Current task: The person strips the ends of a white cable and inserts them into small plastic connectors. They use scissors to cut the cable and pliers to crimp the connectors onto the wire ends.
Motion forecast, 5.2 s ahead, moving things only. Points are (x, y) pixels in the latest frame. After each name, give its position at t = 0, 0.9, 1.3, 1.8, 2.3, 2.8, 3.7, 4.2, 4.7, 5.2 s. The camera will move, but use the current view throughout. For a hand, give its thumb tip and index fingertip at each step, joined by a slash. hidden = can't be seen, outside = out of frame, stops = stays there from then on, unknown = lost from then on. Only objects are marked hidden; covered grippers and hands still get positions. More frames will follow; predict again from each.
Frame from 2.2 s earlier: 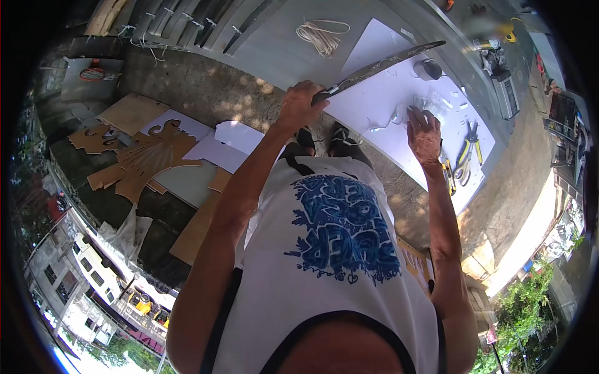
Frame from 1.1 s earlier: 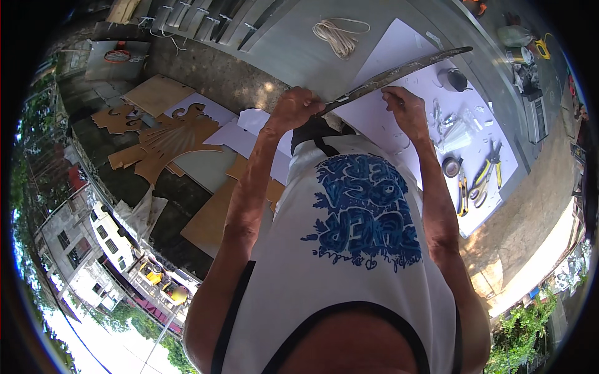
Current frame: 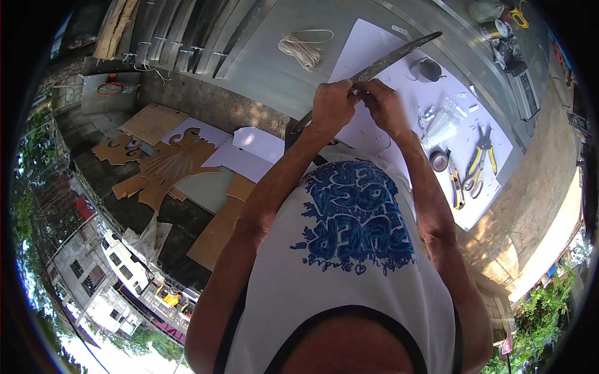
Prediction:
short white cable: hidden hidden hidden hidden (318, 139) (338, 113) (312, 111) (320, 109) hidden hidden
left hand: (358, 98)/(354, 86) (344, 96)/(341, 95) (340, 95)/(338, 93) (341, 94)/(337, 92) (315, 137)/(307, 130) (332, 137)/(324, 135) (303, 118)/(301, 116) (333, 130)/(324, 114) (349, 125)/(338, 104) (350, 125)/(339, 111)
right hand: (366, 94)/(358, 85) (372, 92)/(368, 84) (366, 89)/(360, 85) (355, 86)/(353, 82) (354, 84)/(358, 81) (355, 82)/(359, 79) (356, 80)/(360, 76) (354, 86)/(357, 83) stops

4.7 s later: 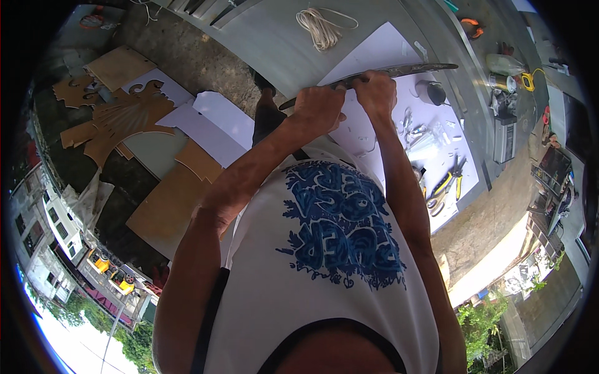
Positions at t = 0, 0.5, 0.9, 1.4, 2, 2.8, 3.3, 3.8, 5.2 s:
left hand: (341, 117)/(336, 93) (341, 117)/(334, 101) (345, 117)/(338, 96) (345, 115)/(338, 98) (342, 113)/(337, 98) (345, 113)/(340, 97) (347, 111)/(340, 97) (344, 106)/(342, 96) (329, 105)/(323, 107)
right hand: (356, 81)/(359, 80) (355, 81)/(358, 80) (355, 82)/(357, 80) (360, 81)/(359, 78) (355, 110)/(353, 86) (358, 93)/(354, 87) (360, 97)/(355, 88) (353, 91)/(351, 86) (334, 127)/(333, 117)

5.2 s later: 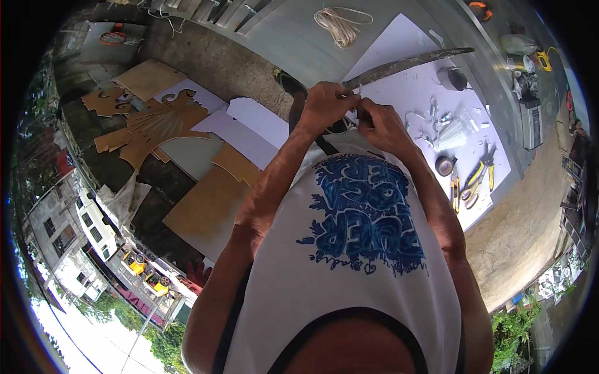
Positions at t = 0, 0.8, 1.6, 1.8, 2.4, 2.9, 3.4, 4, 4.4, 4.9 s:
short white cable: (357, 105) (356, 91) (359, 92) (362, 96) (357, 89) (350, 97) (344, 89) stops
left hand: (356, 98)/(351, 101) (359, 97)/(356, 107) (357, 97)/(353, 100) (359, 98)/(353, 103) (358, 98)/(354, 100) (347, 103)/(342, 101) (344, 97)/(341, 94) (329, 93)/(329, 90) (324, 90)/(327, 83) (332, 97)/(332, 95)
right hand: (363, 119)/(361, 110) (361, 88)/(363, 97) (365, 94)/(363, 96) (367, 96)/(364, 98) (382, 94)/(381, 92) (371, 92)/(363, 84) (368, 84)/(356, 80) (364, 86)/(365, 82) (361, 86)/(361, 82) (369, 94)/(367, 87)

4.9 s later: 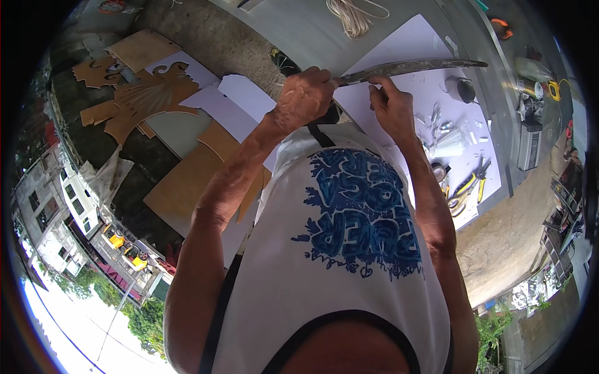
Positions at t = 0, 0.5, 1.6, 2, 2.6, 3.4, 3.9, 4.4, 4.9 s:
short white cable: (343, 80) (344, 80) (343, 77) (339, 77) (342, 77) hidden hidden (324, 82) (326, 83)
left hand: (332, 88)/(333, 86) (335, 81)/(332, 78) (342, 81)/(336, 78) (339, 80)/(331, 81) (344, 82)/(334, 84) (332, 83)/(326, 84) (334, 82)/(331, 79) (319, 71)/(321, 71) (316, 84)/(318, 77)
right hand: (372, 90)/(371, 82) (368, 77)/(364, 72) (364, 82)/(362, 79) (370, 97)/(366, 79) (362, 97)/(353, 78) (362, 102)/(352, 79) (370, 94)/(360, 80) (364, 91)/(351, 79) (366, 92)/(356, 80)

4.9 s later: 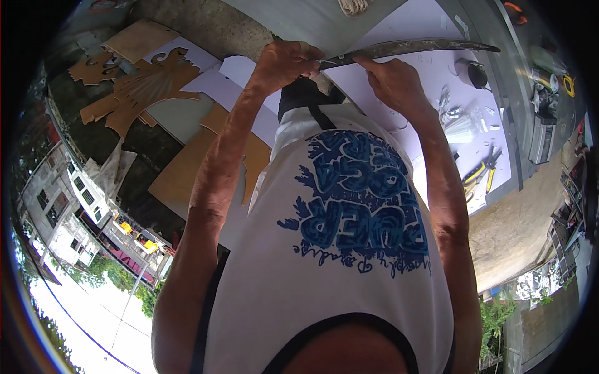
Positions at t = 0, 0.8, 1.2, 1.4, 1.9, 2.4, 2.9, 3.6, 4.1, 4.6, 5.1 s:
short white cable: (327, 63) (334, 59) (326, 59) (329, 60) (330, 61) hidden hidden hidden (285, 66) hidden hidden
left hand: (316, 64)/(318, 57) (322, 67)/(327, 60) (325, 67)/(336, 62) (321, 69)/(333, 61) (322, 69)/(338, 61) (323, 67)/(328, 59) (329, 62)/(326, 60) (329, 61)/(328, 58) (332, 71)/(341, 65) (338, 64)/(334, 59) (335, 65)/(332, 61)
right hand: (370, 72)/(359, 59) (373, 68)/(355, 54) (379, 67)/(372, 57) (379, 66)/(371, 57) (379, 68)/(367, 54) (389, 69)/(380, 59) (362, 74)/(365, 63) (357, 61)/(364, 63) (364, 55)/(371, 67) (373, 51)/(376, 67) (371, 47)/(370, 63)

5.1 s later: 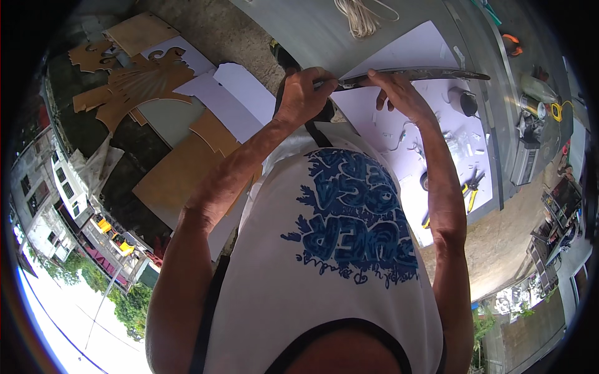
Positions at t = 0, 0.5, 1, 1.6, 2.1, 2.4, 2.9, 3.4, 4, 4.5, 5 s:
short white cable: hidden hidden hidden (280, 82) (283, 79) (285, 77) (289, 74) (289, 69) (310, 74) (329, 79) (315, 85)
left hand: (334, 83)/(331, 79) (337, 79)/(335, 77) (329, 83)/(334, 80) (327, 93)/(340, 86) (326, 94)/(335, 90) (326, 92)/(334, 89) (328, 94)/(330, 93) (336, 93)/(330, 93) (335, 91)/(329, 88) (323, 93)/(335, 81) (306, 84)/(305, 85)
right hand: (372, 70)/(367, 84) (375, 70)/(368, 81) (371, 70)/(365, 83) (366, 73)/(369, 87) (369, 79)/(367, 79) (369, 79)/(367, 80) (365, 75)/(374, 90) (385, 83)/(383, 78) (381, 115)/(379, 105) (376, 114)/(372, 105) (364, 109)/(361, 101)

